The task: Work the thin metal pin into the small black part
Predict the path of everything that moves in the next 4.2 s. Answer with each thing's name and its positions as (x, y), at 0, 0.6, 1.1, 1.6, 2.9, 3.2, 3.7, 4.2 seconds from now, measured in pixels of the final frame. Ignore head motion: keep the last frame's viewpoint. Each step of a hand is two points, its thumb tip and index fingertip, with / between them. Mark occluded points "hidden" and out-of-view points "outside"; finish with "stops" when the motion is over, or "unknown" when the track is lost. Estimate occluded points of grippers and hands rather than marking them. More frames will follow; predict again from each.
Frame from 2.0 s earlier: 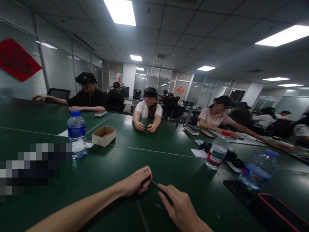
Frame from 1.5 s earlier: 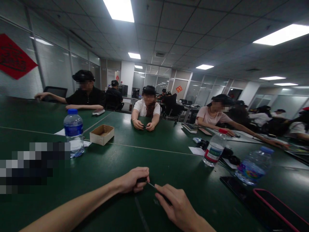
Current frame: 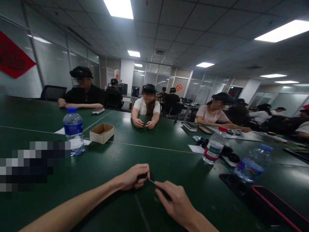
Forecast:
right hand: (158, 190)/(153, 183) (159, 189)/(154, 183) (160, 188)/(154, 184) (162, 184)/(157, 181) (161, 186)/(154, 180) stops

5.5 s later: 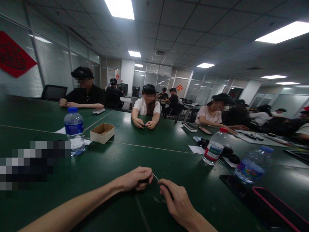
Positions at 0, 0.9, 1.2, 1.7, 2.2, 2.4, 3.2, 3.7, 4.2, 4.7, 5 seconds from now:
left hand: (153, 172)/(150, 181) (152, 170)/(150, 179) (152, 170)/(150, 179) (152, 170)/(150, 179) (152, 172)/(150, 180) (153, 172)/(150, 180) (152, 173)/(150, 180) (153, 174)/(149, 179) (153, 175)/(149, 179) (154, 184)/(151, 183) (155, 191)/(153, 187)

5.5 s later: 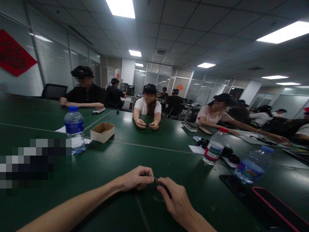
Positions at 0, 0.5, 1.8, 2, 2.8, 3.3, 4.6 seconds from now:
left hand: (155, 179)/(152, 180) (155, 179)/(152, 180) (150, 163)/(150, 171) (148, 161)/(150, 169) (148, 162)/(149, 169) (151, 168)/(149, 174) (150, 167)/(149, 174)

